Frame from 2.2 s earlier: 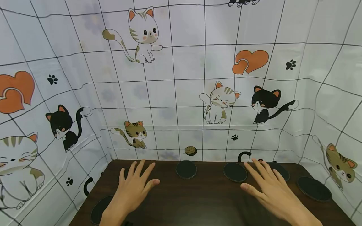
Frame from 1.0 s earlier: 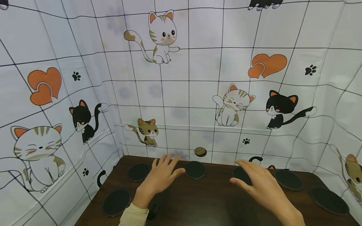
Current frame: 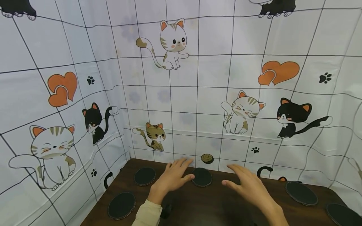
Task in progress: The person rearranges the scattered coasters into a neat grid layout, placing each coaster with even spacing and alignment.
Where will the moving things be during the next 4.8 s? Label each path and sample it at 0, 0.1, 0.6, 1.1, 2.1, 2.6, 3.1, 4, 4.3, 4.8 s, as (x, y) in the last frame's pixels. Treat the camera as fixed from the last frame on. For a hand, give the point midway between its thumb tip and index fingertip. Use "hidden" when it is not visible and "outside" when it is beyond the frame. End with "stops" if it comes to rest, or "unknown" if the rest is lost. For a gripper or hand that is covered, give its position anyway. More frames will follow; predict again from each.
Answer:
round black coaster: (201, 177) (201, 177) (201, 177) (201, 177) (201, 177) (201, 176) (201, 176) (203, 170) (204, 177) (203, 185)
left hand: (195, 167) (194, 169) (191, 172) (191, 174) (196, 173) (196, 175) (196, 176) (197, 172) (198, 177) (195, 185)
right hand: (226, 172) (225, 172) (221, 173) (214, 173) (213, 175) (212, 178) (210, 178) (213, 175) (215, 181) (214, 190)

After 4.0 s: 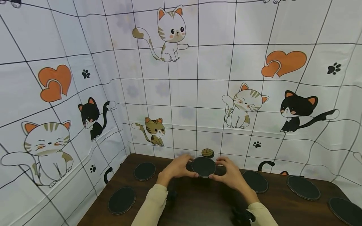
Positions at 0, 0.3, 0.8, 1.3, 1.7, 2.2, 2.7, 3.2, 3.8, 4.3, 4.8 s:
round black coaster: (204, 166) (204, 173) (203, 182) (204, 195) (206, 199) (201, 199) (201, 203) (200, 204) (199, 204) (199, 205) (203, 209)
left hand: (197, 168) (199, 173) (195, 181) (197, 195) (198, 199) (194, 200) (193, 203) (193, 204) (193, 206) (193, 206) (195, 197)
right hand: (213, 171) (215, 177) (214, 186) (216, 200) (217, 204) (211, 203) (210, 207) (209, 209) (209, 210) (211, 209) (225, 199)

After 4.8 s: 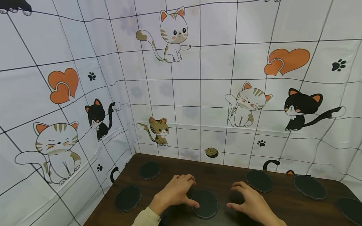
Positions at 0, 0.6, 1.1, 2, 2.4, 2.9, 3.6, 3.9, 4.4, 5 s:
round black coaster: (260, 181) (260, 181) (260, 181) (260, 181) (260, 181) (260, 181) (260, 182) (259, 182) (252, 183) (243, 196)
left hand: (199, 195) (232, 188) (246, 183) (254, 179) (252, 182) (253, 182) (252, 181) (251, 182) (243, 185) (232, 196)
right hand: (229, 198) (248, 191) (265, 187) (273, 185) (272, 185) (270, 185) (270, 186) (270, 186) (263, 188) (254, 196)

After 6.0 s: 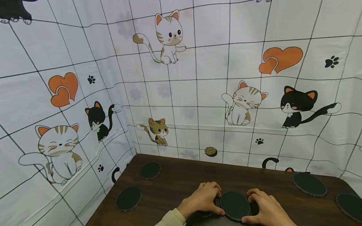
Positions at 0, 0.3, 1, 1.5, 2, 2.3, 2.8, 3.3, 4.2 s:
left hand: (224, 206) (224, 206) (222, 206) (221, 206) (222, 206) (222, 206) (221, 206) (223, 203) (253, 187)
right hand: (246, 210) (245, 211) (245, 213) (244, 213) (245, 214) (245, 213) (244, 213) (250, 208) (273, 197)

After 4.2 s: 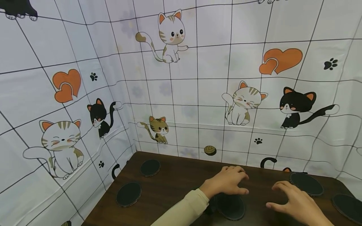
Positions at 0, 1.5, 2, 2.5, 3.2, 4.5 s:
round black coaster: (307, 184) (307, 184) (306, 185) (299, 185) (296, 187) (287, 196)
left hand: (251, 185) (278, 182) (284, 184) (288, 184) (284, 187) (273, 195)
right hand: (270, 196) (313, 189) (318, 191) (310, 190) unknown

